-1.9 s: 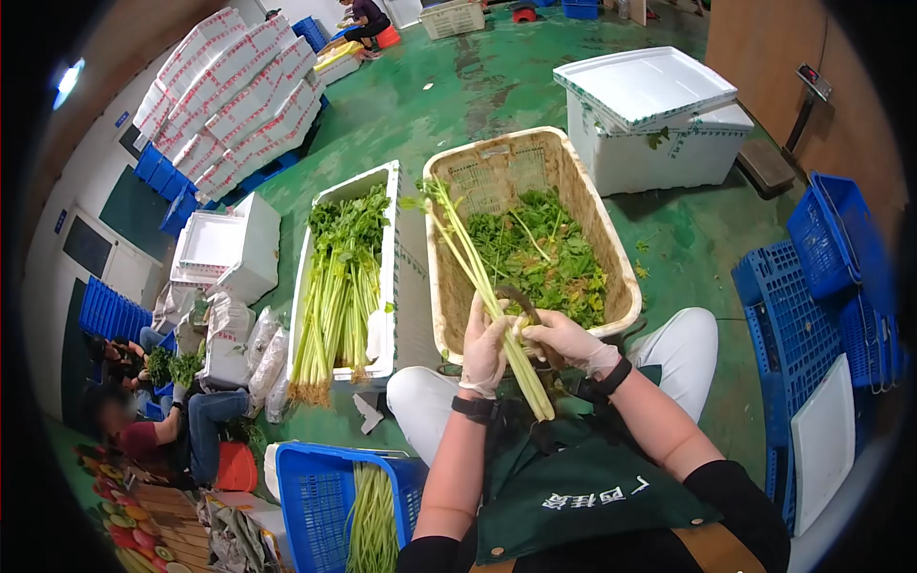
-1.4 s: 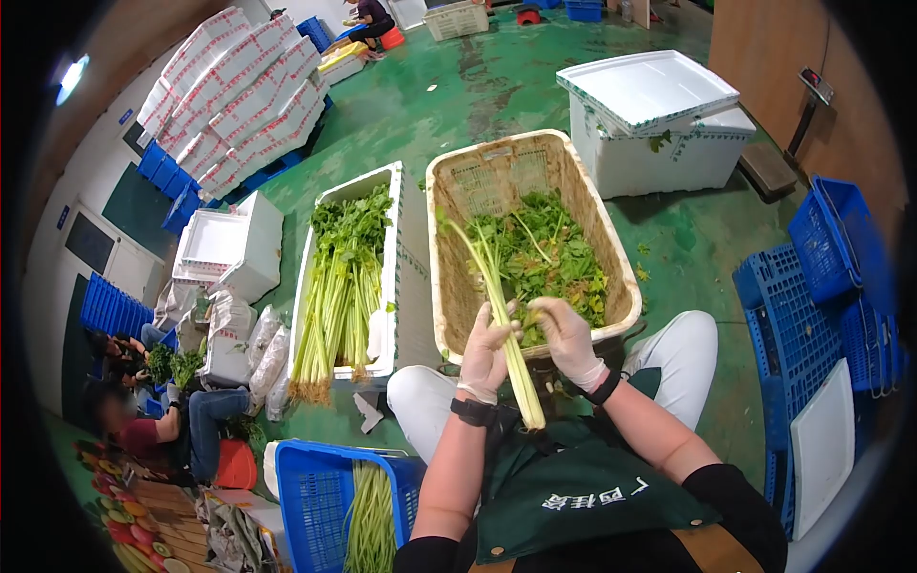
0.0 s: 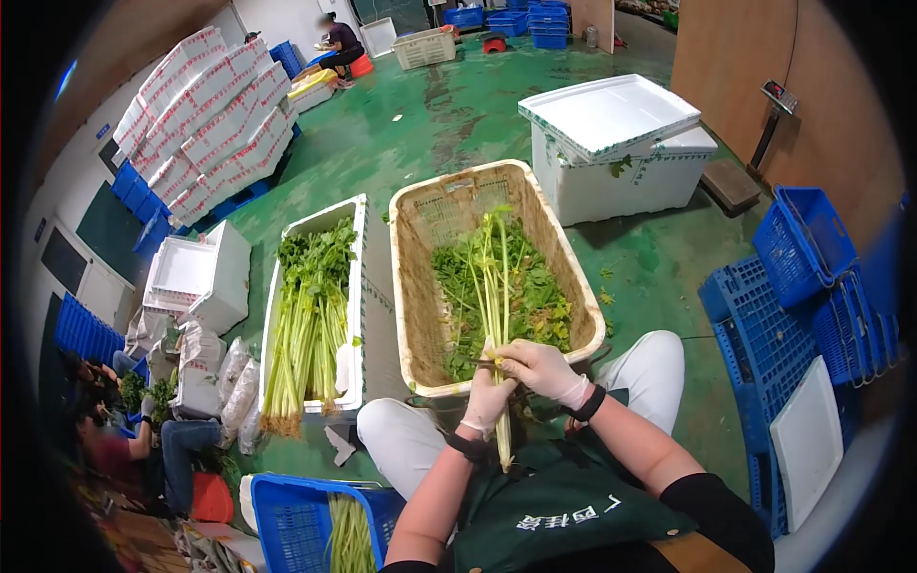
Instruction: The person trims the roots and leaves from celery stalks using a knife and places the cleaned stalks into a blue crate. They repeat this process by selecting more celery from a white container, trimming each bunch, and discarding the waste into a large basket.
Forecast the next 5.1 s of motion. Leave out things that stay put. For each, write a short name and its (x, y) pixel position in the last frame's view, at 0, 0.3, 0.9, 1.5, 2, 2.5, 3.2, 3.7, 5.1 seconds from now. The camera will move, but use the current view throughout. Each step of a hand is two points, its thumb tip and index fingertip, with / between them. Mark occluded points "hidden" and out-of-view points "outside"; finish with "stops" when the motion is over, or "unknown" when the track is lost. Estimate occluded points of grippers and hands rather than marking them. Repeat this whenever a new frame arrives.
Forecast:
curved knife: hidden hidden (485, 277) (503, 276) hidden hidden hidden (553, 268) (508, 270)
celery bunch: (497, 332) (487, 325) (485, 325) (489, 333) (488, 337) (488, 353) (468, 352) (462, 360) (462, 363)
left hand: (514, 380)/(499, 348) (499, 391)/(482, 345) (488, 400)/(478, 353) (491, 407)/(479, 362) (494, 412)/(480, 366) (481, 429)/(475, 387) (452, 441)/(462, 402) (446, 451)/(455, 410) (444, 450)/(457, 413)
right hand: (503, 362)/(494, 352) (516, 290)/(532, 247) (499, 283)/(499, 272) (509, 266)/(499, 270) (498, 278)/(499, 277) (522, 256)/(526, 233) (538, 275)/(538, 257) (553, 249)/(548, 254) (503, 250)/(497, 262)

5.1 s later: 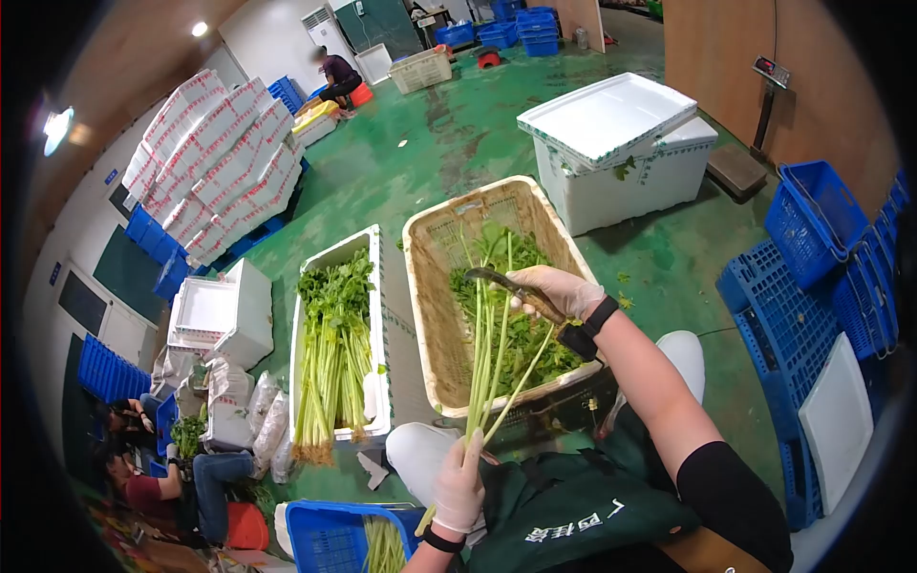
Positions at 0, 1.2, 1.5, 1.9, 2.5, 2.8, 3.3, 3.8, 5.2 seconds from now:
celery bunch: (481, 384) (469, 400) (471, 398) (488, 407) (493, 395) (491, 401) (483, 411) (461, 408) (461, 410)
left hand: (470, 468)/(479, 431) (470, 477)/(457, 444) (472, 479)/(460, 446) (479, 484)/(478, 455) (484, 479)/(468, 444) (481, 484)/(470, 450) (477, 476)/(462, 444) (471, 467)/(459, 439) (467, 473)/(467, 453)
right hand: (511, 271)/(508, 283) (560, 230)/(559, 225) (520, 276)/(514, 274) (510, 273)/(497, 277) (521, 283)/(521, 282) (542, 262)/(539, 255) (514, 323)/(499, 294) (533, 285)/(532, 279) (522, 288)/(518, 282)

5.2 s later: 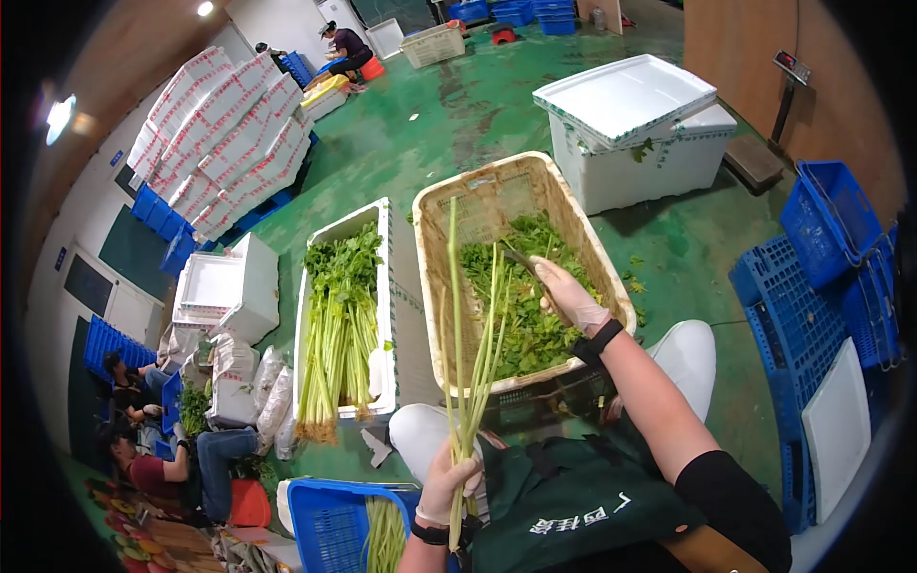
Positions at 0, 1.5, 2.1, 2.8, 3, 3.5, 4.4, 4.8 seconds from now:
curved knife: (529, 265) (547, 261) hidden hidden hidden hidden hidden hidden
celery bunch: (470, 394) (467, 403) (337, 552) (374, 559) hidden hidden hidden hidden
left hand: (474, 461)/(474, 439) (474, 446)/(474, 421) (327, 550)/(325, 549) (376, 562)/(366, 555) (377, 540)/(362, 528) (397, 564)/(398, 561) (432, 561)/(416, 567) (375, 534)/(356, 533)
right hand: (537, 267)/(532, 261) (553, 257)/(552, 261) (578, 306)/(573, 304) (579, 306)/(583, 308) (580, 306)/(582, 308) (579, 305)/(576, 304) (577, 308)/(573, 305) (583, 307)/(585, 303)

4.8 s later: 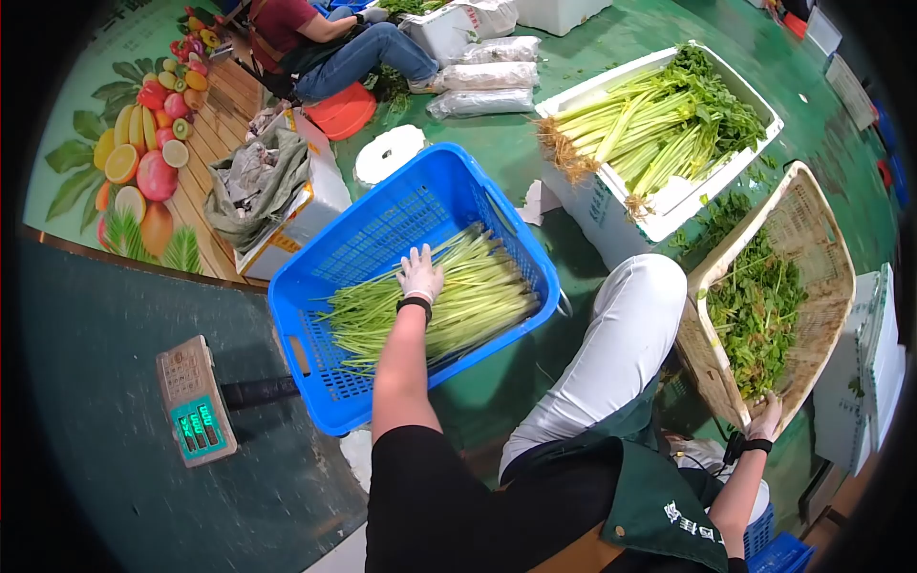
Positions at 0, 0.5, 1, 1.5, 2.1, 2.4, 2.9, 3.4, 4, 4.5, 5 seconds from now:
curved knife: hidden hidden hidden hidden (854, 359) (832, 386) (803, 406) (797, 347) (790, 389) (806, 384) hidden
celery bunch: hidden hidden (659, 108) (863, 183) (826, 316) (820, 303) (760, 316) (789, 334) (773, 352) (790, 343) (775, 352)
left hand: (445, 272)/(429, 249) (501, 221)/(494, 205) (612, 114)/(602, 115) (872, 182)/(877, 162) (842, 346)/(848, 341) (831, 354)/(843, 349) (737, 251)/(736, 261) (798, 311)/(801, 299) (800, 303)/(799, 326) (808, 326)/(809, 307) (805, 332)/(809, 317)
right hand: (769, 390)/(771, 390) (762, 397)/(787, 397) (771, 396)/(784, 393) (840, 382)/(850, 364) (850, 378)/(859, 369) (825, 379)/(837, 378) (788, 406)/(786, 399) (786, 358)/(791, 346) (804, 387)/(780, 371) (794, 381)/(786, 375) (796, 401)/(800, 390)

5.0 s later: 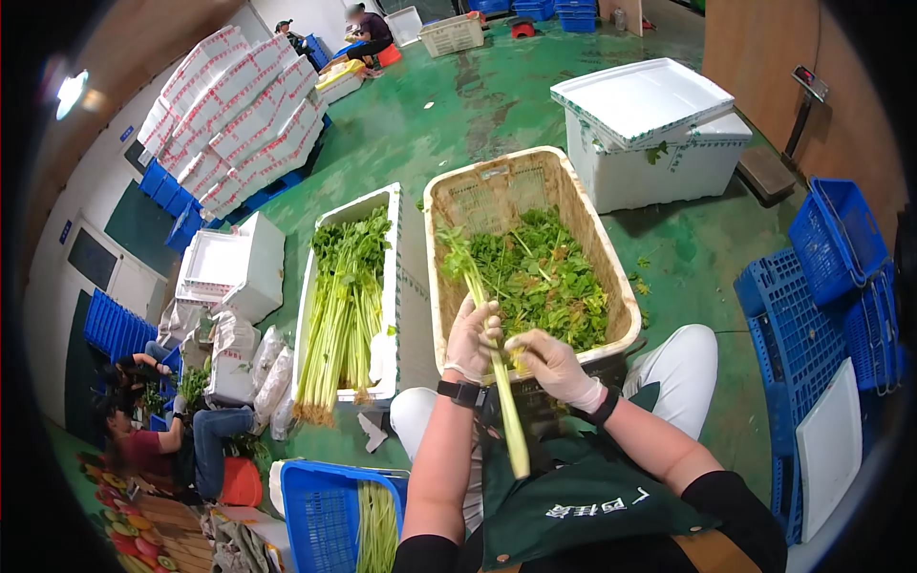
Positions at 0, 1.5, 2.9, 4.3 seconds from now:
curved knife: hidden (510, 305) (532, 277) (575, 278)
celery bunch: (491, 344) (495, 380) (486, 391) (499, 397)
left hand: (486, 304)/(482, 290) (503, 376)/(502, 347) (475, 417)/(487, 388) (494, 437)/(492, 399)
right hand: (522, 349)/(516, 339) (521, 314)/(513, 309) (535, 270)/(520, 276) (577, 264)/(553, 267)

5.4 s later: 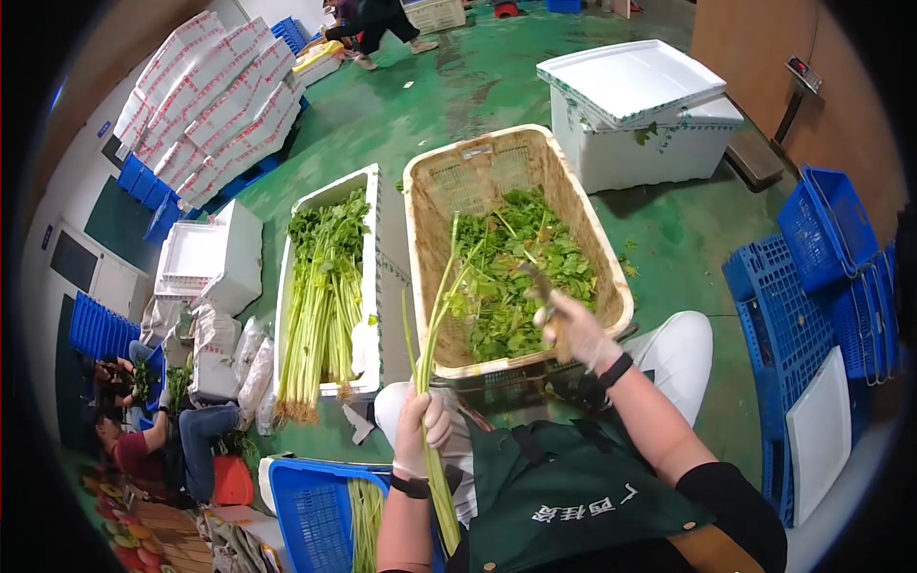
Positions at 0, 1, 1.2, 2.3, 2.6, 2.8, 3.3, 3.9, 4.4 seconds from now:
curved knife: (546, 297) (473, 313) (490, 301) (503, 310) (521, 310) (535, 311) (561, 311) (555, 311) (551, 308)
celery bunch: (424, 380) (462, 375) (466, 376) (474, 365) (446, 362) (328, 460) (373, 538) hidden hidden
celery bunch: hidden hidden hidden hidden hidden hidden hidden (311, 348) (249, 336)
left hand: (426, 397)/(426, 377) (460, 387)/(460, 410) (464, 385)/(464, 406) (463, 387)/(466, 402) (438, 383)/(442, 390) (276, 438)/(280, 439) (343, 546)/(349, 539) (323, 390)/(318, 392) (224, 358)/(215, 352)
right hand: (554, 292)/(533, 299) (489, 324)/(490, 305) (501, 320)/(502, 304) (511, 324)/(501, 322) (532, 296)/(528, 283) (547, 305)/(543, 314) (549, 299)/(546, 302) (548, 304)/(547, 306) (545, 307)/(541, 305)

